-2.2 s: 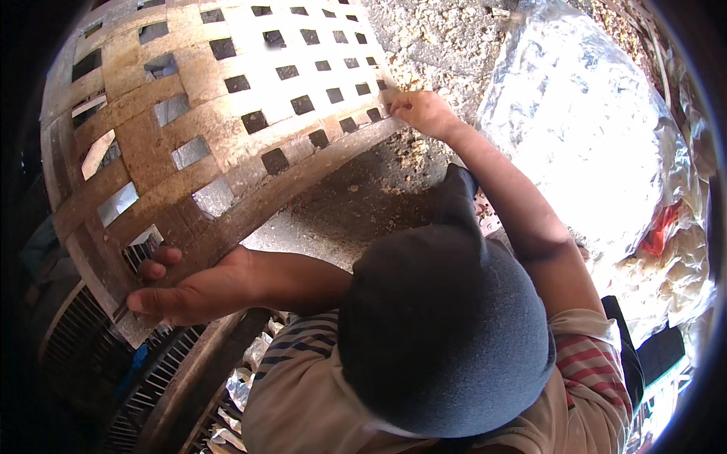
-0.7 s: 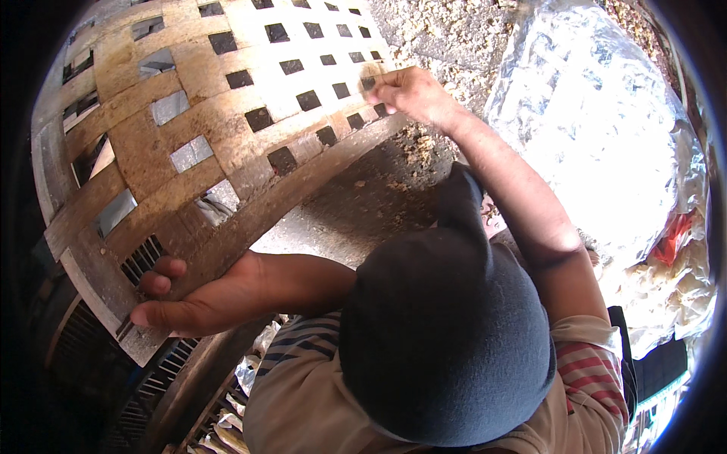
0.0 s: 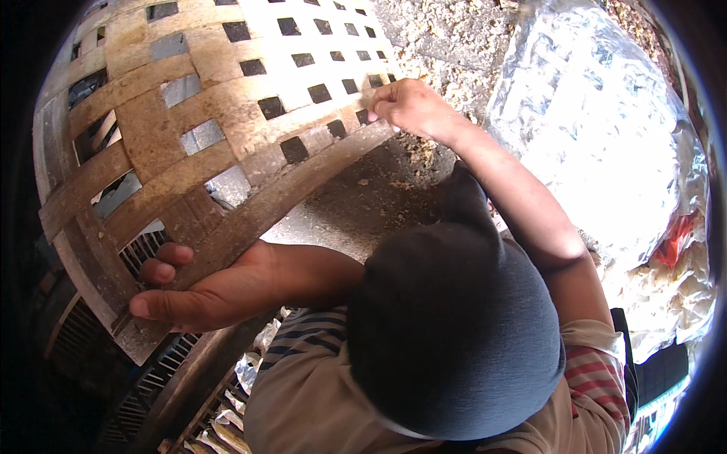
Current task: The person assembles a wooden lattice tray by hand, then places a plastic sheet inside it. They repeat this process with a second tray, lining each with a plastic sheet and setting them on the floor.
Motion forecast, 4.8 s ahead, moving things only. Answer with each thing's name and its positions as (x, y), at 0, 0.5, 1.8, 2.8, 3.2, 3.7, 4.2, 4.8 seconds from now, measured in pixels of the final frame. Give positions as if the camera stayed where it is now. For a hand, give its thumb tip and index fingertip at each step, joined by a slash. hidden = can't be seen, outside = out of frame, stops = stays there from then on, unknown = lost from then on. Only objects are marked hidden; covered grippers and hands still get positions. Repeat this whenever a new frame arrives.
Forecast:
woven bamboo lattice tray: (244, 54) (246, 51) (249, 51) (232, 62) (228, 67) (229, 66) (230, 60) (224, 71)
left hand: (130, 302)/(130, 284) (129, 314)/(130, 287) (130, 295)/(127, 278) (130, 296)/(127, 273) (131, 290)/(133, 266) (131, 290)/(140, 264) (131, 294)/(132, 271) (136, 285)/(121, 275)
right hand: (367, 104)/(374, 118) (364, 114)/(368, 120) (352, 119)/(358, 128) (334, 145)/(323, 135) (344, 135)/(340, 134) (343, 123)/(342, 130) (332, 136)/(353, 144) (358, 97)/(376, 101)

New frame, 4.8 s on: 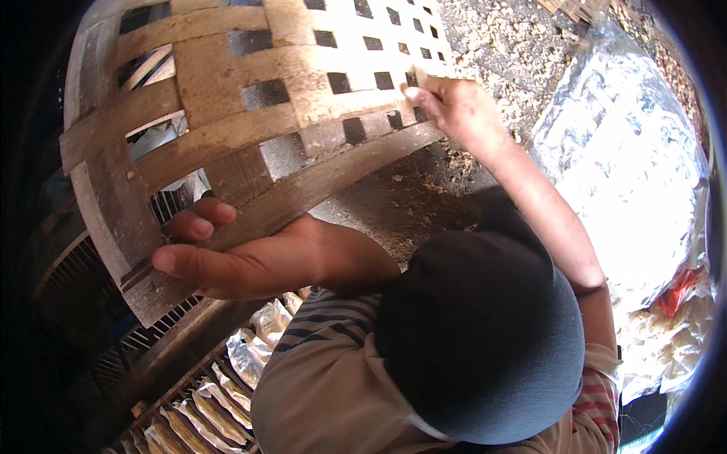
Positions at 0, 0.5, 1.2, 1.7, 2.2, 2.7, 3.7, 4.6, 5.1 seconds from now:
woven bamboo lattice tray: (298, 39) (290, 35) (272, 51) (264, 51) (267, 46) (231, 39) outside outside (181, 1)
left hand: (158, 259)/(137, 242) (154, 286)/(149, 233) (149, 291)/(147, 235) (147, 292)/(159, 228) (162, 282)/(163, 231) (126, 284)/(157, 199) (153, 345)/(152, 224) (157, 329)/(126, 226) (152, 328)/(137, 226)
right hand: (414, 96)/(429, 103) (336, 151)/(307, 145) (373, 140)/(364, 136) (312, 161)/(308, 154) (328, 153)/(333, 147) (328, 150)/(321, 155) (338, 145)/(338, 134) (354, 107)/(326, 70) (382, 105)/(342, 74)

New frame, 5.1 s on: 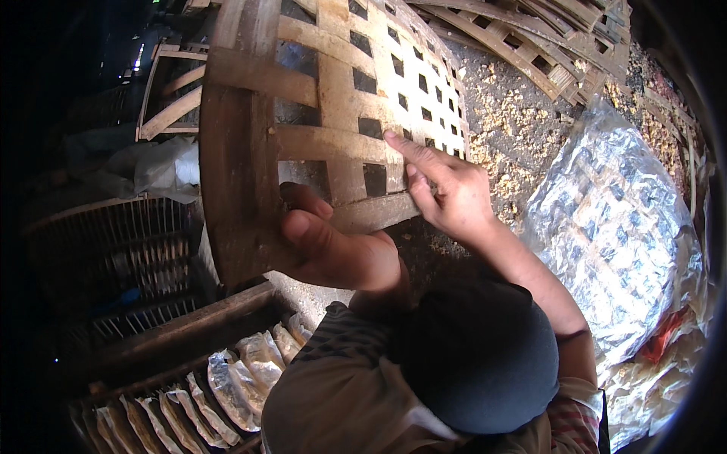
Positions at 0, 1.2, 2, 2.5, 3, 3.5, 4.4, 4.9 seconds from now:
woven bamboo lattice tray: (369, 66) (367, 85) (376, 137) (352, 134) (360, 138) (350, 144) (365, 141) (364, 140)
left hand: (276, 242)/(250, 184) (291, 178)/(245, 168) (176, 273)/(168, 235) (153, 283)/(149, 237) (165, 267)/(147, 235) (166, 281)/(143, 244) (177, 281)/(152, 241) (186, 288)/(159, 246)
right hand: (419, 166)/(398, 137) (460, 217)/(459, 181) (522, 153)/(516, 149) (524, 136)/(518, 134) (508, 140)/(523, 125) (491, 132)/(500, 118) (522, 120)/(517, 115) (517, 117)/(510, 121)

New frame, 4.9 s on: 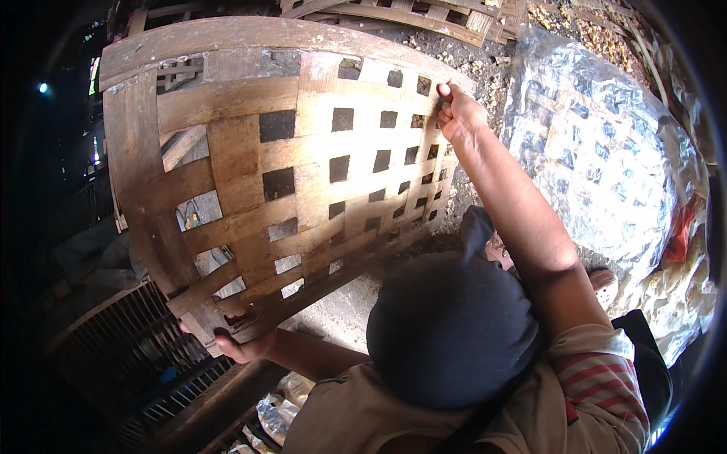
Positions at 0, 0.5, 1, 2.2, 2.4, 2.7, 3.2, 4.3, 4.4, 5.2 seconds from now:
left hand: (218, 346)/(184, 321) (215, 343)/(185, 320) (218, 341)/(184, 319) (234, 338)/(203, 308) (229, 337)/(200, 307) (230, 338)/(198, 308) (227, 341)/(194, 315) (251, 333)/(200, 352) (247, 335)/(196, 345) (251, 337)/(200, 329)
right hand: (448, 82)/(443, 88) (402, 79)/(387, 74) (411, 81)/(404, 78) (301, 42)/(327, 65) (335, 29)/(340, 50) (434, 57)/(448, 38) (314, 31)/outside (363, 48)/(337, 13) (368, 37)/(346, 3) (215, 13)/outside

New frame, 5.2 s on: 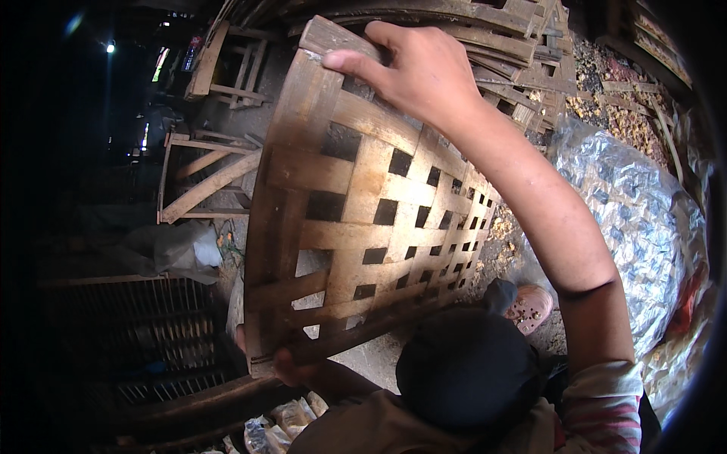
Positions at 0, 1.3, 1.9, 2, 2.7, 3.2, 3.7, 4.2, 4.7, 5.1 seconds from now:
woven bamboo lattice tray: (381, 213) (377, 222) (374, 221) (363, 225) (563, 228) (614, 242) (605, 238) (610, 231) stops
left hand: (275, 360)/(224, 338) (269, 357)/(241, 325) (238, 321)/(248, 301) (234, 325)/(241, 305) (413, 296)/(422, 283) (518, 238)/(520, 230) (525, 230)/(515, 213) (536, 229)/(529, 220) outside unknown
right hand: (331, 70)/(372, 51) (277, 15)/(296, 22) (478, 247)/(495, 240) (474, 241)/(482, 248) (687, 223)/(675, 222) (682, 295)/(680, 294) (668, 288)/(673, 284) (666, 294)/(664, 286) (577, 373)/(558, 382) (606, 419)/(584, 407)

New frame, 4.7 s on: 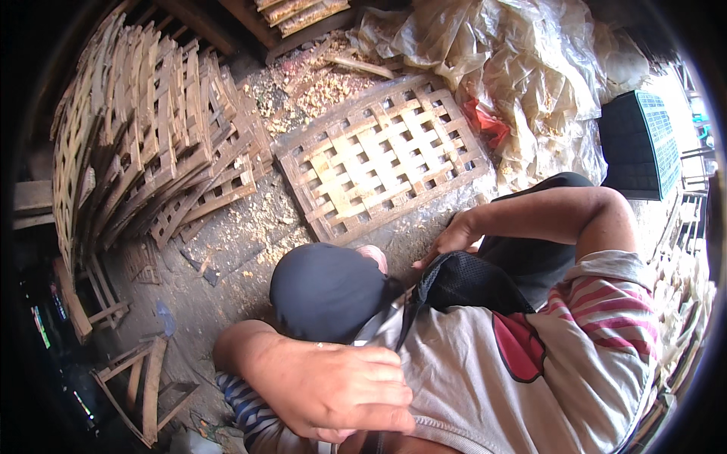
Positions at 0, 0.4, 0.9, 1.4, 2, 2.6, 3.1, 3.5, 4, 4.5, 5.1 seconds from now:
translucent plastic sheet: hidden hidden hidden (575, 166) (575, 166) (562, 177) (626, 181) (594, 132) (565, 122) (605, 172) (601, 169)
left hand: (364, 439)/(403, 427) outside outside (503, 315)/(505, 298) (508, 233)/(506, 251) (459, 272)/(466, 291) (469, 256)/(485, 283) (526, 164)/(527, 159) (535, 137)/(534, 134) (597, 140)/(591, 98) (598, 143)/(590, 152)
right hand: (417, 266)/(425, 281) (444, 269)/(431, 279) (553, 361)/(535, 354) (514, 334)/(510, 341) (539, 166)/(552, 160) (607, 160)/(609, 160) (672, 159)/(673, 159) (614, 160)/(615, 155) (559, 189)/(560, 183) (654, 201)/(653, 185) (630, 202)/(630, 195)

